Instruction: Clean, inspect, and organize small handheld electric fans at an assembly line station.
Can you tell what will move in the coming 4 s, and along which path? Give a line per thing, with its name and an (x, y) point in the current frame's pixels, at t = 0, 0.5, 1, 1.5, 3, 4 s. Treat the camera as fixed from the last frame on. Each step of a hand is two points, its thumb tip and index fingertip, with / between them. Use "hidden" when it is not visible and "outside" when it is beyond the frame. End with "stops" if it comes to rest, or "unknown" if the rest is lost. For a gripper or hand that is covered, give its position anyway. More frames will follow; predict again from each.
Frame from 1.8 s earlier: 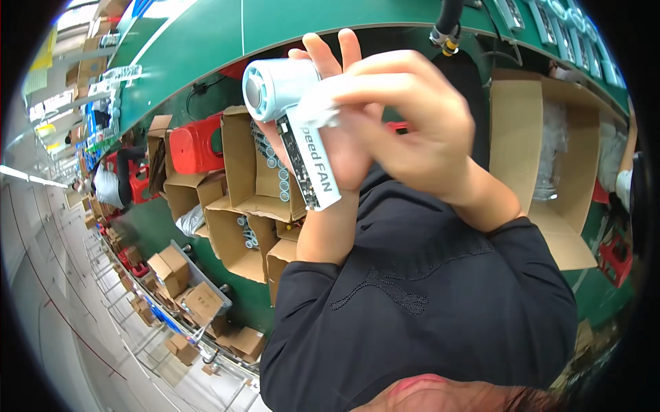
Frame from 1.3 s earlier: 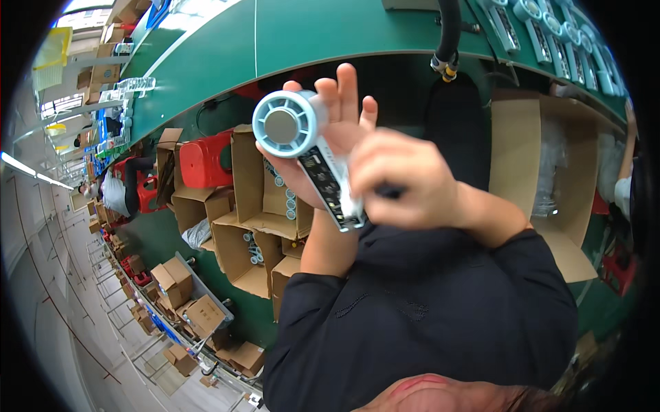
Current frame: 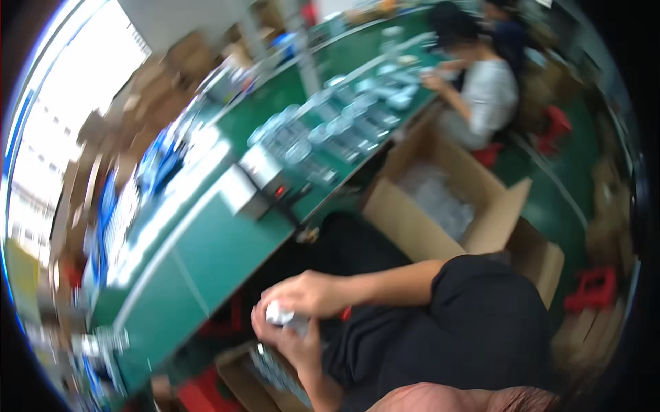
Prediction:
light blue handheld fan: (293, 321) (293, 305) (282, 307) (281, 313) (289, 317) (265, 314)
white cleaning wipe: (277, 312) (279, 291) (281, 300) (282, 295) (278, 293) (297, 272)
left hand: (312, 313)/(263, 306) (311, 300)/(258, 280) (300, 305)/(243, 287) (293, 312)/(235, 308) (254, 318)/(257, 290) (231, 319)/(235, 310)
right hand: (286, 305)/(271, 303) (290, 294)/(280, 291) (275, 301)/(264, 298) (269, 300)/(262, 306) (282, 307)/(273, 308) (296, 269)/(290, 266)

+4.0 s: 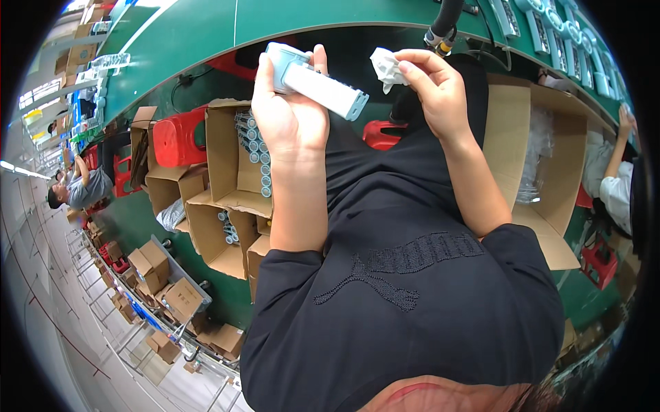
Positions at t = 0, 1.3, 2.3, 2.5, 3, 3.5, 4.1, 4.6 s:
light blue handheld fan: (311, 82) (204, 118) (235, 109) (269, 128) (287, 134) (322, 107) (314, 145) (367, 116)
white cleaning wipe: (388, 68) (325, 85) (305, 160) (291, 73) (146, 68) stops
left hand: (261, 61)/(275, 53) (172, 101)/(168, 103) (214, 100)/(211, 85) (247, 119)/(251, 101) (266, 127)/(273, 113) (309, 85)/(332, 76) (307, 116)/(313, 112) (353, 88)/(370, 81)
right hand: (404, 66)/(398, 56) (316, 99)/(302, 84) (296, 153)/(284, 157) (282, 83)/(276, 84) (228, 50)/(222, 40) (530, 185)/(526, 181) (536, 143)/(533, 135) (545, 156)/(547, 154)

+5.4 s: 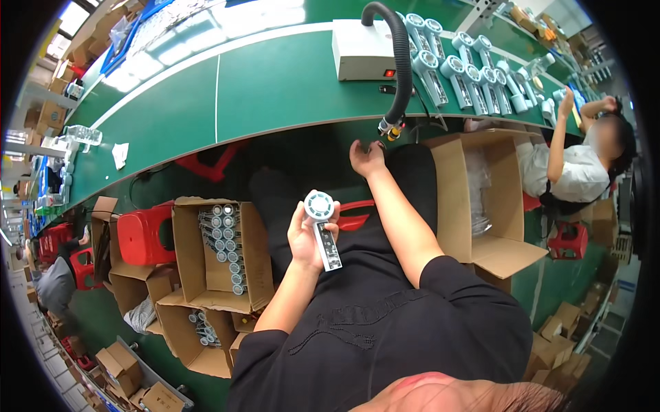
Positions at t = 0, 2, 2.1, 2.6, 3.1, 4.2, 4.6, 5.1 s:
light blue handheld fan: (324, 227) (357, 159) (359, 139) (326, 151) (363, 170) (401, 221) (439, 297) (410, 191)
clear plastic handle cover: (368, 150) (386, 174) (377, 183) (358, 192) (348, 194) (368, 242) (372, 324) (372, 212)
left hand: (300, 204)/(316, 190) (360, 146)/(339, 128) (350, 123)/(325, 107) (291, 135)/(274, 120) (321, 171)/(322, 149) (350, 191)/(376, 200) (418, 304)/(425, 292) (382, 146)/(396, 159)
right hand: (360, 136)/(356, 135) (432, 150)/(424, 152) (429, 155)/(419, 156) (420, 161)/(394, 156) (396, 173)/(374, 168) (436, 167)/(415, 201) (477, 291)/(445, 292) (425, 203)/(414, 193)

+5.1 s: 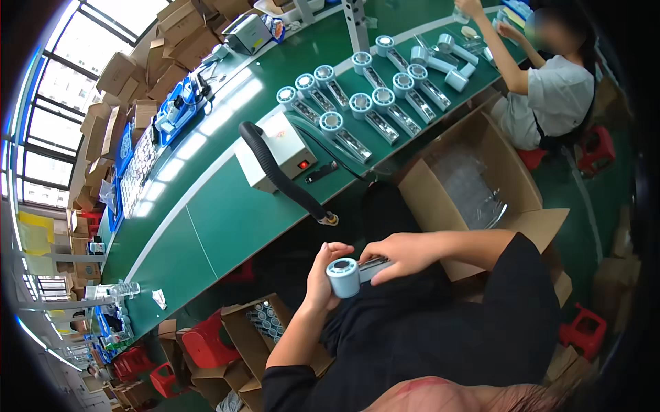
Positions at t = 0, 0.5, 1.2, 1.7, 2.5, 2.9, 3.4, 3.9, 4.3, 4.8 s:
light blue handheld fan: (356, 274) (353, 93) (356, 49) (347, 68) stops
clear plastic handle cover: (374, 265) (365, 124) (370, 68) (361, 81) hidden hidden hidden (354, 78) stops
left hand: (317, 245)/(340, 243) (242, 240)/(251, 234) (242, 239)/(248, 237) (244, 236)/(249, 236) (267, 369)/(263, 385) outside (273, 315)/(272, 313) (267, 297)/(265, 293) (275, 273)/(264, 278) (272, 289)/(270, 287)
right hand: (376, 276)/(371, 264) (365, 103)/(346, 101) (360, 60)/(365, 53) (351, 75)/(362, 71) (416, 166)/(423, 164) (424, 193)/(428, 190) (432, 197)/(435, 199) (464, 207)/(464, 209) (467, 230)/(471, 228) (441, 228)/(445, 226)

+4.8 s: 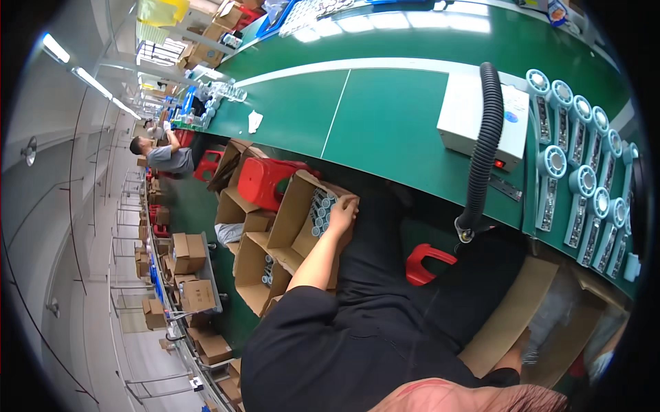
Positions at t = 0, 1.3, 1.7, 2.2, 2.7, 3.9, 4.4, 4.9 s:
clear plastic handle cover: hidden (445, 275) (400, 219) (394, 123) stops
light blue handheld fan: hidden hidden hidden hidden hidden (286, 279) (284, 280) (231, 237)
left hand: (357, 203)/(356, 198) (396, 260)/(396, 243) (391, 232)/(390, 212) (392, 139)/(377, 126) (393, 149)/(380, 136) (300, 276)/(299, 277) (292, 275)/(293, 277) (243, 253)/(246, 252)
right hand: (499, 313)/(501, 315) (462, 270)/(474, 256) (435, 269)/(444, 258) (480, 257)/(479, 255) (463, 268)/(462, 262) (430, 226)/(432, 225) (423, 233)/(426, 232) (362, 240)/(362, 230)

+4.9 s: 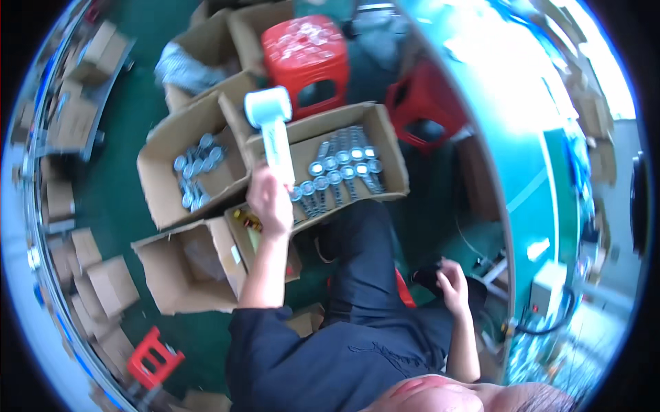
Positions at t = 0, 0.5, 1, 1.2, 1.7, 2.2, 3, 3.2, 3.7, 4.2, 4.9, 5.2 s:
white cleaning wipe: (451, 42) (451, 42) (451, 42) (443, 37) (511, 283) (507, 326) (516, 120) (482, 25) hidden hidden hidden hidden
clear plastic handle cover: (538, 248) (538, 248) (538, 248) (538, 248) (538, 248) (538, 248) (538, 248) (538, 248) (538, 248) (538, 248) (540, 271) (537, 319)
light blue handheld fan: (273, 132) (535, 328) (498, 325) (489, 320) (522, 317) (525, 341) (541, 128) (493, 33) (480, 33) (525, 77) stops
left hand: (270, 178)/(276, 178) (486, 343)/(490, 342) (476, 84)/(475, 78) (441, 44)/(432, 35) (506, 282)/(509, 277) (511, 317)/(510, 312) (521, 114)/(510, 105) (480, 33)/(464, 20) (458, 36)/(442, 22) (459, 253)/(458, 254) (534, 274)/(536, 261) (541, 307)/(549, 307)
right hand: (442, 276)/(445, 265) (509, 331)/(517, 310) (474, 334)/(481, 319) (466, 330)/(473, 316) (495, 319)/(502, 308) (500, 332)/(508, 322) (460, 316)/(462, 310) (446, 314)/(446, 307) (462, 309)/(458, 302) (486, 349)/(486, 348) (448, 352)/(449, 351) (469, 336)/(471, 335)

